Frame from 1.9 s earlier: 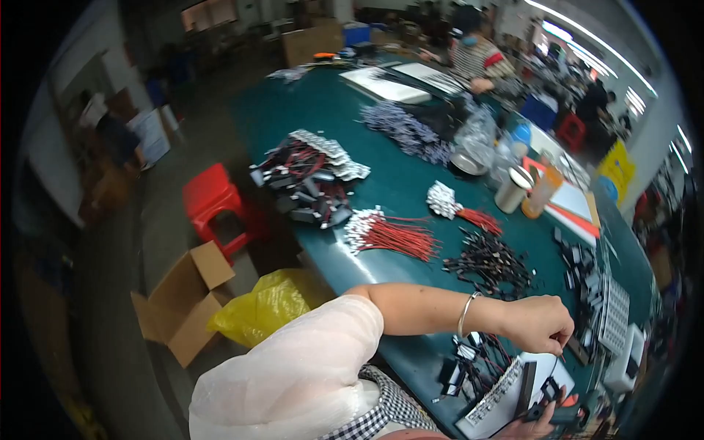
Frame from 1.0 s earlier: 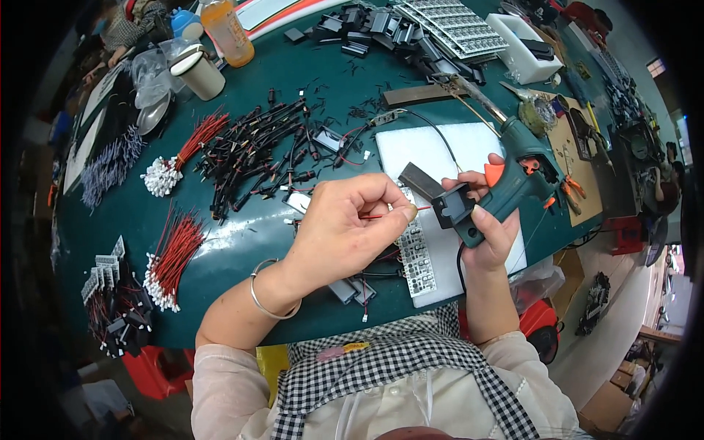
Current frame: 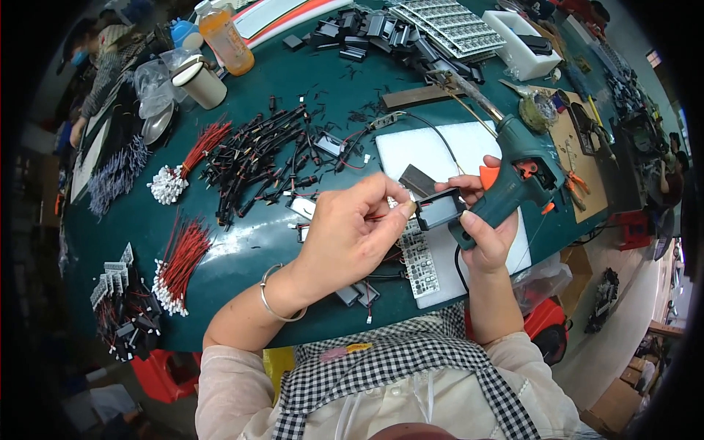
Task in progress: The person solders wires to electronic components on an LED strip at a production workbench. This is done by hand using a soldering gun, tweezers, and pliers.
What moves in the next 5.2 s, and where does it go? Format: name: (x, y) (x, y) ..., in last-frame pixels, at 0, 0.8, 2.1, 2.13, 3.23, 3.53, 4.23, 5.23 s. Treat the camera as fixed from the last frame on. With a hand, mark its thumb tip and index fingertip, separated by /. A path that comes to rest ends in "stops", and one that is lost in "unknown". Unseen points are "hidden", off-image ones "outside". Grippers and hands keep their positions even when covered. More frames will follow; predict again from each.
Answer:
green soldering gun: (517, 170) (477, 174) (492, 196) (492, 197) (488, 201) (497, 207) (533, 279) (532, 316)
black rectangular module with red wire: (439, 209) hidden hidden hidden (326, 271) (320, 260) hidden (348, 255)
left hand: (403, 209)/(401, 201) (409, 213)/(407, 215) (422, 248)/(417, 249) (422, 247)/(417, 249) (429, 244)/(428, 243) (430, 244)/(427, 236) (382, 231)/(377, 227) (334, 246)/(336, 242)
right hand: (468, 216)/(486, 155) (419, 234)/(447, 168) (439, 246)/(465, 195) (439, 246)/(464, 196) (441, 243)/(466, 199) (446, 238)/(475, 195) (508, 322)/(506, 273) (511, 360)/(504, 315)

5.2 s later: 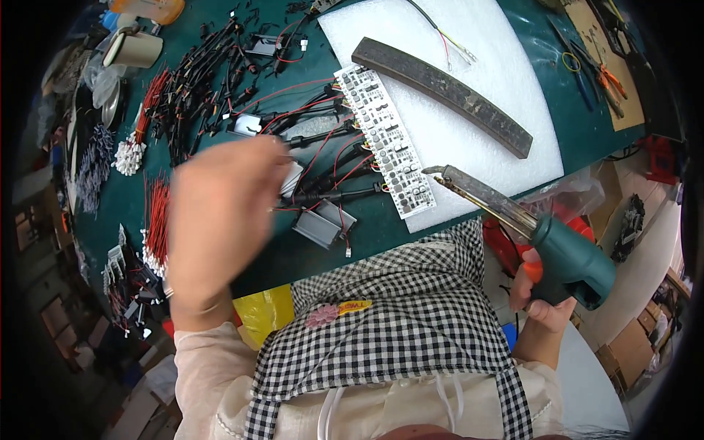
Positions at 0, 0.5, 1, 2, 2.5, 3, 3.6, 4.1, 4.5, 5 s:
green soldering gun: (564, 255) (558, 259) (546, 249) (532, 234) (571, 235) (580, 232) (565, 249) (556, 248) (543, 240) (546, 242)
left hand: (270, 171)/(269, 165) (368, 174)/(370, 168) (371, 174)/(369, 173) (370, 172)/(367, 169) (369, 172)/(367, 171) (367, 178)/(377, 165) (374, 181)/(371, 178) (368, 179)/(367, 177) stops
right hand: (532, 315)/(528, 246) (523, 316)/(521, 250) (511, 308)/(511, 243) (503, 302)/(518, 239) (540, 306)/(551, 223) (544, 307)/(544, 230) (529, 318)/(539, 246) (520, 308)/(534, 248) (509, 305)/(531, 245) (509, 304)/(539, 245)

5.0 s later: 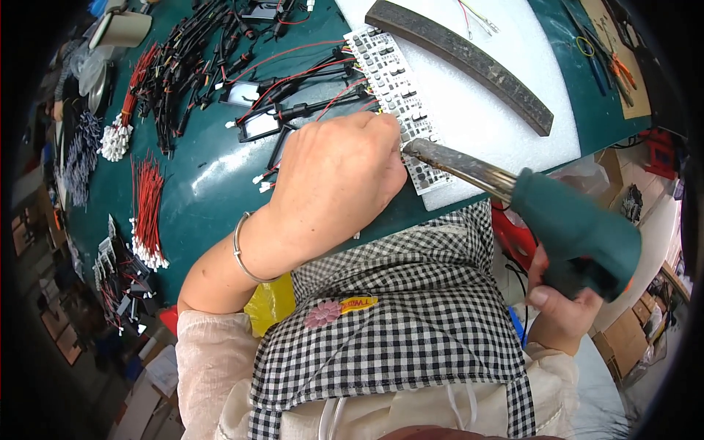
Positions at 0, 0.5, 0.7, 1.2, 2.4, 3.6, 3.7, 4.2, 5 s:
green soldering gun: (567, 225) (601, 207) (606, 206) (600, 175) (600, 157) (562, 105) (557, 107) (538, 114) (536, 119)
short black connector cable: hidden hidden hidden hidden (166, 118) (420, 184) (421, 183) (411, 186) (410, 186)
right hand: (530, 290)/(557, 229) (565, 283)/(577, 198) (570, 277)/(570, 200) (564, 257)/(554, 167) (563, 232)/(557, 146) (467, 184)/(511, 91) (464, 183)/(506, 96) (446, 192)/(488, 104) (439, 190)/(480, 102)

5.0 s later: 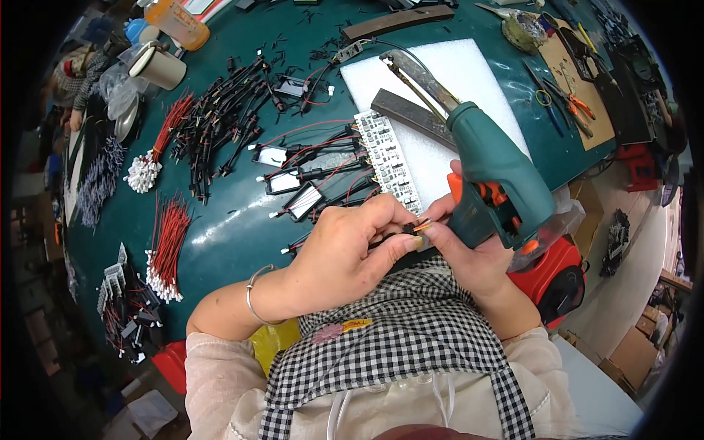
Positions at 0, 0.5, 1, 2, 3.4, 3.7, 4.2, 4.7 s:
green soldering gun: (492, 170) (492, 185) (497, 192) (491, 175) (540, 244) (555, 265) (540, 271) (538, 272)
left hand: (414, 244)/(409, 228) (412, 244)/(411, 227) (410, 246)/(410, 227) (409, 248)/(409, 232) (391, 235)/(387, 225) stops
right hand: (426, 231)/(451, 165) (427, 230)/(444, 170) (425, 233)/(444, 171) (433, 231)/(444, 194) (492, 286)/(498, 221) (525, 312)/(527, 259) (508, 322)/(517, 271) (504, 316)/(522, 267)

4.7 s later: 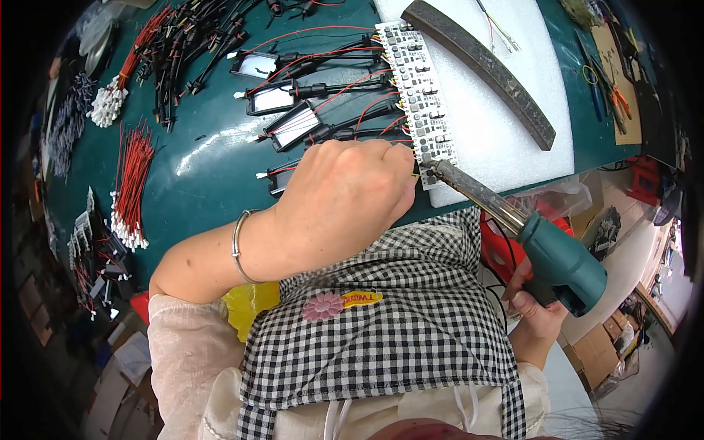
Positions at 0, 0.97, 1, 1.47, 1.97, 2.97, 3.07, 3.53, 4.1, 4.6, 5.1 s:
green soldering gun: (557, 258) (560, 254) (560, 254) (560, 253) (585, 254) (567, 266) (567, 267) (563, 265) (559, 261) (591, 252) (587, 245)
right hand: (514, 300)/(537, 246) (522, 295)/(537, 243) (525, 297)/(539, 244) (524, 298)/(536, 248) (538, 311)/(552, 246) (526, 312)/(543, 255) (526, 312)/(541, 256) (520, 308)/(541, 256) (520, 302)/(549, 251) (547, 304)/(559, 243) (544, 296)/(551, 232)

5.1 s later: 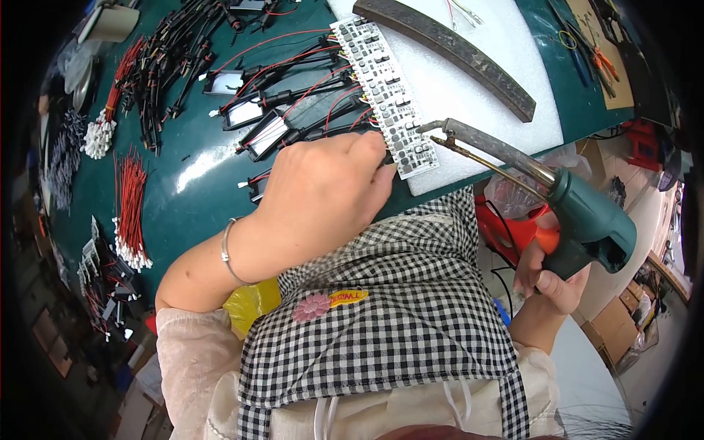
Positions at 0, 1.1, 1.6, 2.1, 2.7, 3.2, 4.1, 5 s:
green soldering gun: (585, 218) (586, 223) (589, 227) (587, 236) (579, 236) (579, 237) (552, 255) (525, 268)
left hand: (377, 167)/(371, 157) (388, 175)/(368, 169) (378, 174)/(390, 164) (388, 164)/(398, 155) (391, 177)/(399, 163) (393, 172)/(400, 162) unknown
right hand: (543, 277)/(547, 208) (546, 281)/(548, 211) (550, 286)/(549, 216) (546, 289)/(551, 224) (541, 289)/(544, 224) (539, 293)/(540, 228) (507, 298)/(524, 248) (493, 290)/(504, 265)

